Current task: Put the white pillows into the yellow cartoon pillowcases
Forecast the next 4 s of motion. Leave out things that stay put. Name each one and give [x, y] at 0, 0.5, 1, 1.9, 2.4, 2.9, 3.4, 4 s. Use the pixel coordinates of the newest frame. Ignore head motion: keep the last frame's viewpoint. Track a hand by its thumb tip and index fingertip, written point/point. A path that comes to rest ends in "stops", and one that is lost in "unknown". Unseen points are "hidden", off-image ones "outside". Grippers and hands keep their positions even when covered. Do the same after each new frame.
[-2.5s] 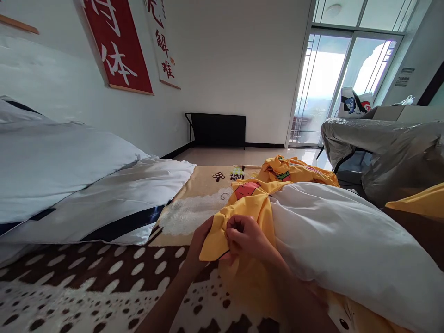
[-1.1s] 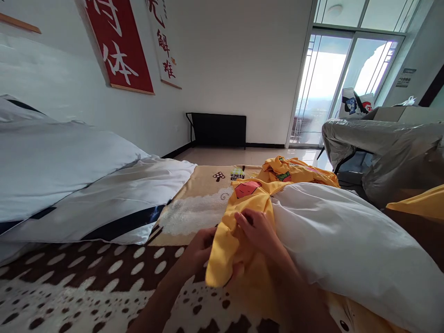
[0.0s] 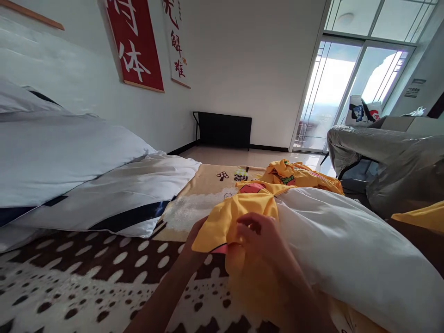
yellow rabbit-print pillowcase: [250, 231] [254, 235] [255, 235] [254, 238] [256, 239] [254, 239] [255, 239] [253, 236]
right hand: [238, 227]/[236, 227] [231, 229]/[233, 232] [234, 236]/[236, 241] [242, 228]/[242, 234] [228, 233]/[234, 235] [230, 229]/[235, 233] [229, 227]/[233, 230] [235, 229]/[229, 223]

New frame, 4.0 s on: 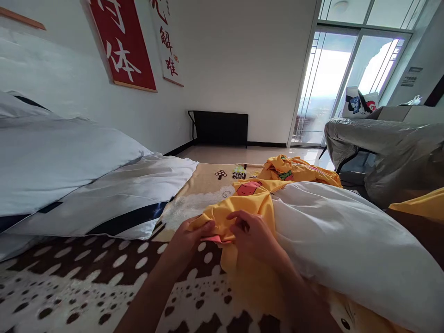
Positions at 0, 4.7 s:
yellow rabbit-print pillowcase: [250, 233] [236, 237]
white pillow with navy stripe: [354, 247] [335, 267]
left hand: [218, 223]/[220, 225] [174, 218]/[176, 214]
right hand: [232, 227]/[225, 222] [211, 258]/[213, 247]

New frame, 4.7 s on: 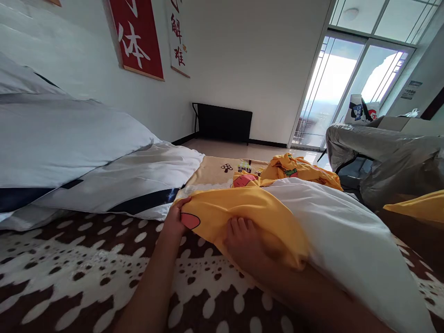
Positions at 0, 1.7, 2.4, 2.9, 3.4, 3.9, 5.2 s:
yellow rabbit-print pillowcase: [250, 220] [254, 218] [258, 234] [251, 231] stops
white pillow with navy stripe: [343, 242] [345, 244] [336, 235] [333, 234] stops
left hand: [193, 199]/[195, 197] [222, 213]/[219, 206] [220, 199]/[216, 197] [202, 199]/[202, 200] [210, 214]/[213, 208] [213, 204]/[211, 200] [227, 211]/[229, 212]
right hand: [229, 236]/[230, 227] [231, 233]/[228, 237] [271, 232]/[261, 227] [271, 229]/[270, 236] [268, 242]/[270, 234] [265, 222]/[271, 230] [267, 222]/[263, 219]

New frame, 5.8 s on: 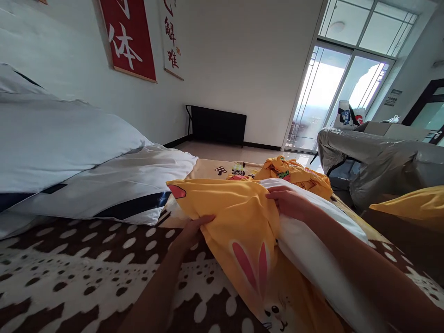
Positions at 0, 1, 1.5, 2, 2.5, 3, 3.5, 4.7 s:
yellow rabbit-print pillowcase: [244, 236] [240, 234] [246, 223] [255, 208] [266, 187] [265, 202] [283, 204] [296, 200]
white pillow with navy stripe: [316, 239] [314, 243] [313, 241] [307, 244] [384, 203] [359, 224] [365, 230] [374, 228]
left hand: [214, 217]/[215, 212] [232, 244]/[231, 236] unknown
right hand: [264, 198]/[261, 196] [264, 206]/[259, 202] [280, 189]/[279, 175] [295, 201]/[292, 199] [351, 156]/[348, 149] [347, 216]/[344, 209] [255, 189]/[245, 184] [293, 194]/[287, 192]

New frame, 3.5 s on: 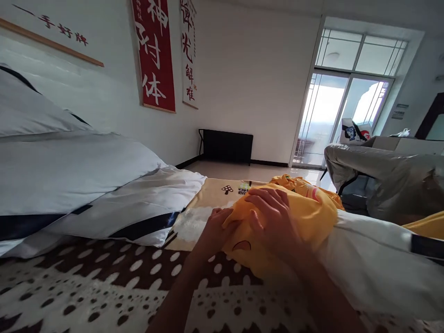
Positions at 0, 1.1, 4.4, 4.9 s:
yellow rabbit-print pillowcase: [284, 227] [299, 223] [295, 215] [286, 215]
white pillow with navy stripe: [364, 259] [380, 255] [377, 259] [376, 260]
left hand: [237, 218]/[238, 224] [249, 235]/[256, 223] unknown
right hand: [256, 212]/[246, 207] [294, 216]/[287, 215] [272, 225]/[267, 221] [267, 225]/[266, 232]

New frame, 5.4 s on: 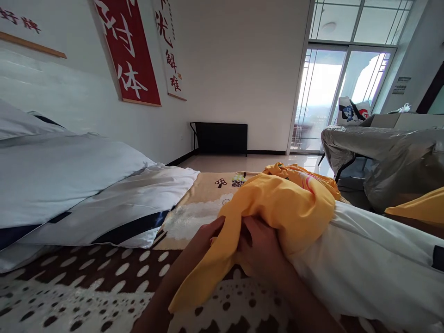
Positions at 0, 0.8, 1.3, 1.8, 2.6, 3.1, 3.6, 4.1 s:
right hand: [241, 233]/[234, 231] [237, 238]/[234, 243] [235, 243]/[225, 241] [234, 242]/[233, 247] [241, 232]/[238, 233] [242, 227]/[240, 233] [241, 229]/[236, 232] [235, 237]/[237, 247]

